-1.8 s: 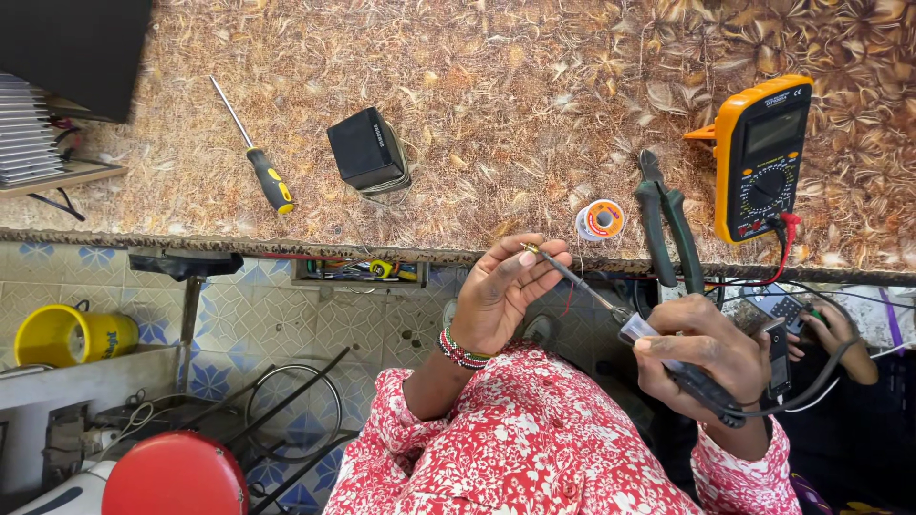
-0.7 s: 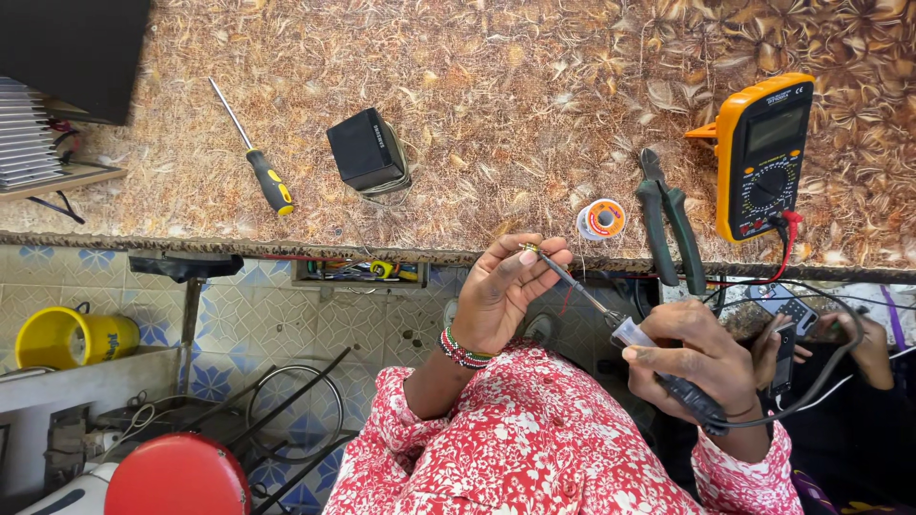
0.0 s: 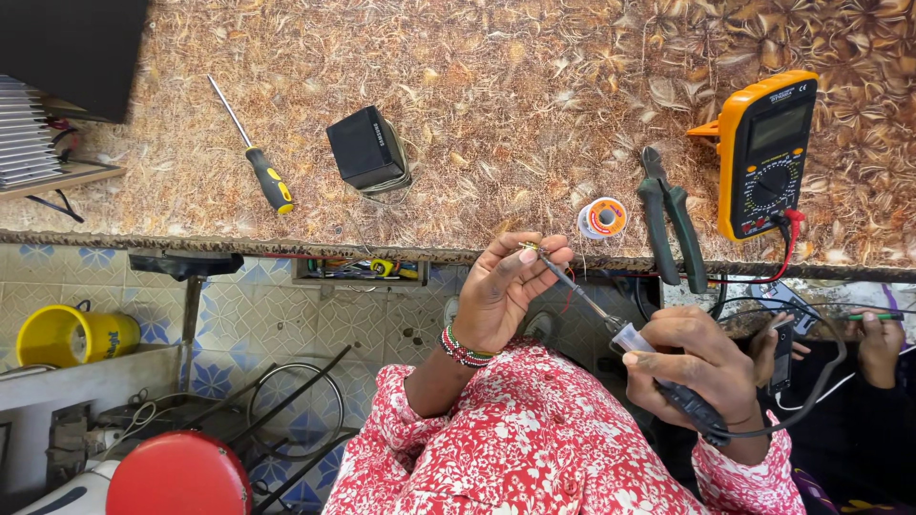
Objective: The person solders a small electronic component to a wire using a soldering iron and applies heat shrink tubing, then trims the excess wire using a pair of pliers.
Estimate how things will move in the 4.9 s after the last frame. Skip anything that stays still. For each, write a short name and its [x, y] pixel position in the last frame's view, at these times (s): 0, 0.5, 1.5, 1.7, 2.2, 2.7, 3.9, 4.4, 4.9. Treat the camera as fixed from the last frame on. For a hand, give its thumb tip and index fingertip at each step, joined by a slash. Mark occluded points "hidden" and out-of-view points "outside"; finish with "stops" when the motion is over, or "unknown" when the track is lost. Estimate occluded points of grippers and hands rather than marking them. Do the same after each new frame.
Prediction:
soldering iron: [630, 340] [630, 341] [613, 347] [613, 347] [612, 345] [612, 346] [608, 349] stops
right hand: [633, 358]/[631, 359] [631, 359]/[629, 359] [611, 378]/[610, 365] [611, 378]/[611, 366] [609, 368]/[609, 364] [612, 367]/[610, 365] [604, 373]/[605, 368] [605, 365]/[602, 364] [601, 374]/[603, 370]

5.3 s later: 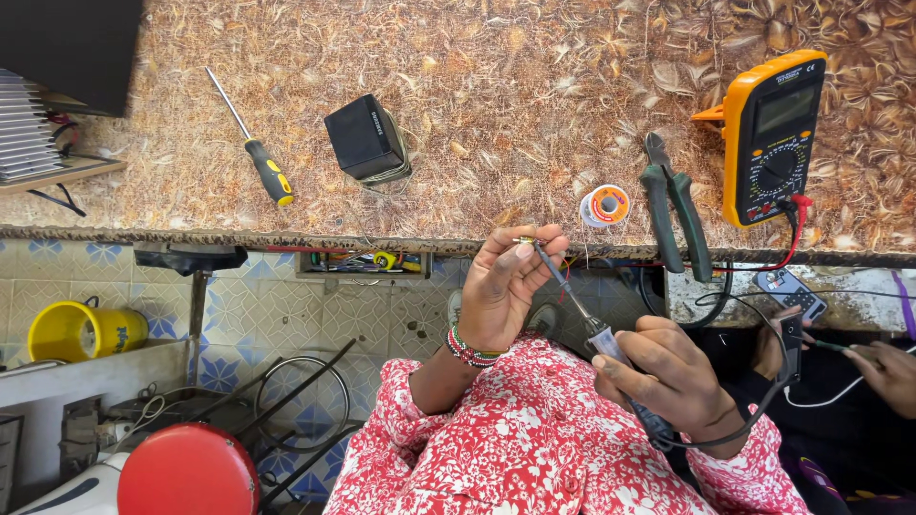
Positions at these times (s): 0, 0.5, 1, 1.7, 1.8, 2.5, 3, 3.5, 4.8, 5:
soldering iron: [605, 343] [603, 343] [612, 349] [644, 315] [629, 310] [628, 312] [618, 307] [618, 313] [651, 272] [641, 264]
small gold connector with thin red wire: [527, 239] [526, 239] [526, 240] [528, 242] [528, 243] [531, 249] [531, 249] [529, 245] [541, 255] [542, 256]
right hand: [601, 364]/[601, 361] [597, 370]/[598, 362] [605, 370]/[608, 367] [599, 313]/[590, 313] [587, 301]/[584, 310] [563, 312]/[576, 324] [581, 300]/[574, 324] [568, 308]/[574, 326] [564, 290]/[604, 295] [566, 286]/[600, 294]

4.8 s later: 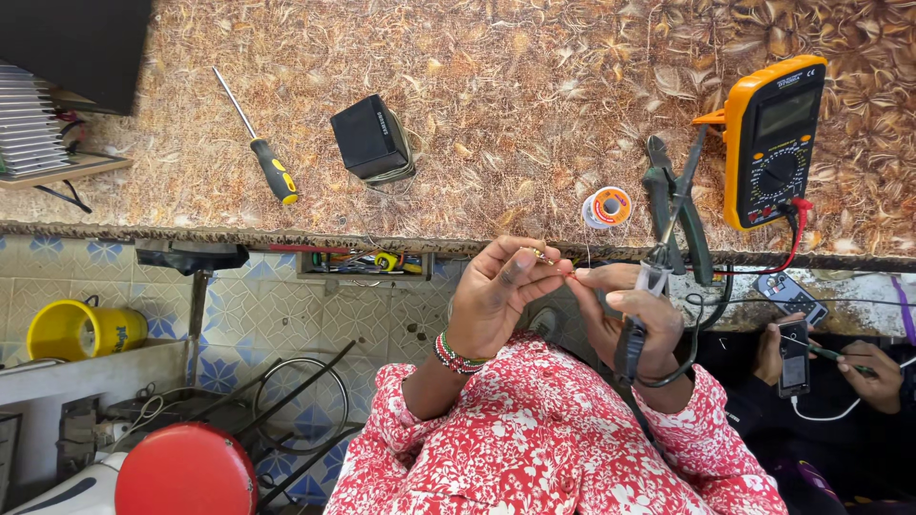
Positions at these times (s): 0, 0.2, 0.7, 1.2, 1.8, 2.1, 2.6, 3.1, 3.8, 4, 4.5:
soldering iron: [653, 275] [642, 267] [636, 262] [627, 266] [630, 272] [634, 272] [630, 267] [642, 264] [645, 264] [647, 271] [641, 278]
left hand: [529, 254]/[543, 244] [532, 254]/[545, 243] [535, 258]/[545, 244] [532, 260]/[544, 248] [538, 265]/[545, 248] stops
right hand: [566, 292]/[605, 298] [567, 288]/[601, 296] [567, 285]/[600, 288] [572, 285]/[587, 286] [570, 291]/[595, 302] [571, 288]/[594, 299] [571, 284]/[590, 290] [577, 287]/[602, 289] [575, 293]/[609, 292] [573, 294]/[607, 296] [573, 293]/[602, 303]

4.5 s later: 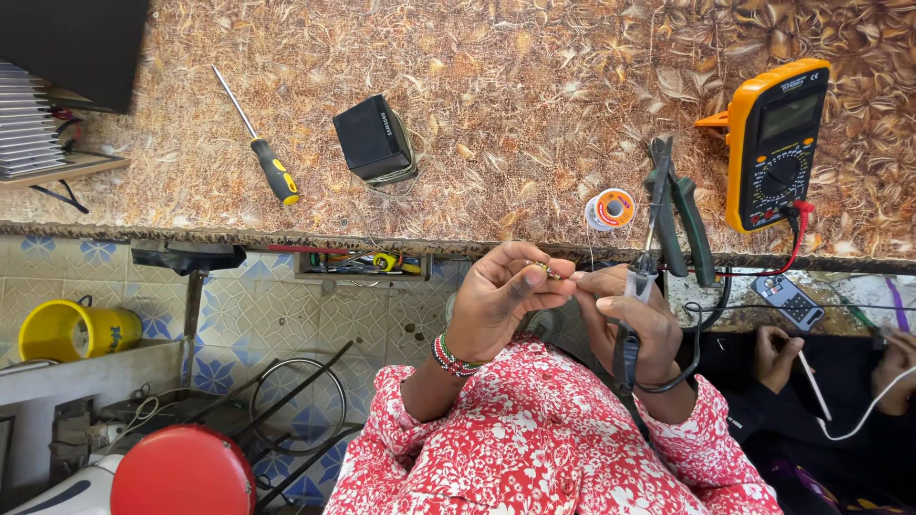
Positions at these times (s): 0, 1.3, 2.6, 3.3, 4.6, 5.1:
soldering iron: [641, 278] [700, 386] [688, 383] [660, 401] [655, 411] [657, 411]
small gold connector with thin red wire: [550, 272] [538, 303] [532, 305] [528, 297] stops
left hand: [539, 271]/[546, 260] [543, 317]/[534, 298] [533, 314]/[531, 304] [528, 308]/[523, 295] [516, 307]/[511, 294] [519, 309]/[514, 296]
right hand: [573, 293]/[602, 303] [737, 411]/[724, 379] [708, 411]/[699, 383] [684, 437]/[676, 406] [674, 445]/[673, 431] [683, 446]/[678, 429]

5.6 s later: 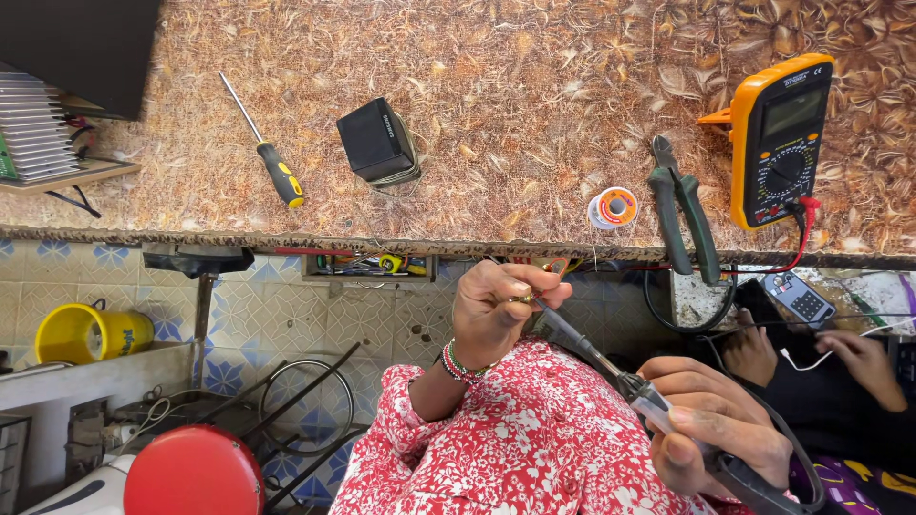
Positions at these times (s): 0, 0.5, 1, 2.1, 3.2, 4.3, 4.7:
right hand: [677, 443]/[676, 422] [682, 438]/[669, 407] [671, 448]/[677, 424] [677, 446]/[677, 425] [677, 446]/[677, 422] [686, 437]/[686, 415] [684, 431]/[684, 405]

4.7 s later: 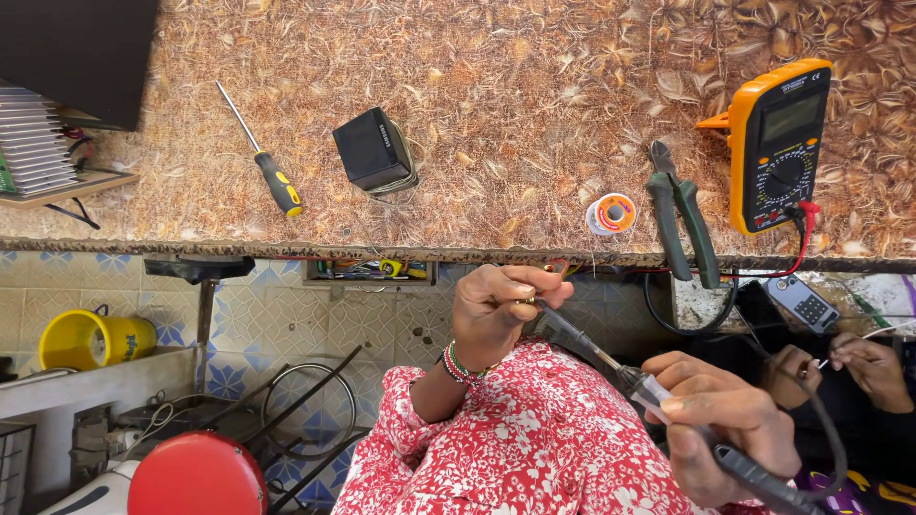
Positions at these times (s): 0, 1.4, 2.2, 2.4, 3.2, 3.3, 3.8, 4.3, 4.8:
soldering iron: [658, 399] [740, 439] hidden hidden hidden hidden hidden hidden hidden
small gold connector with thin red wire: [525, 300] [529, 304] [499, 290] [486, 302] [568, 280] [583, 269] [556, 294] [555, 304] [471, 242]
left hand: [524, 311]/[524, 297] [512, 306]/[524, 295] [485, 294]/[497, 281] [475, 306]/[482, 293] [570, 283]/[573, 272] [588, 282]/[591, 268] [550, 303]/[547, 280] [555, 317]/[537, 288] [446, 249]/[456, 233]
right hand: [684, 431]/[684, 405] [800, 496]/[798, 460] unknown

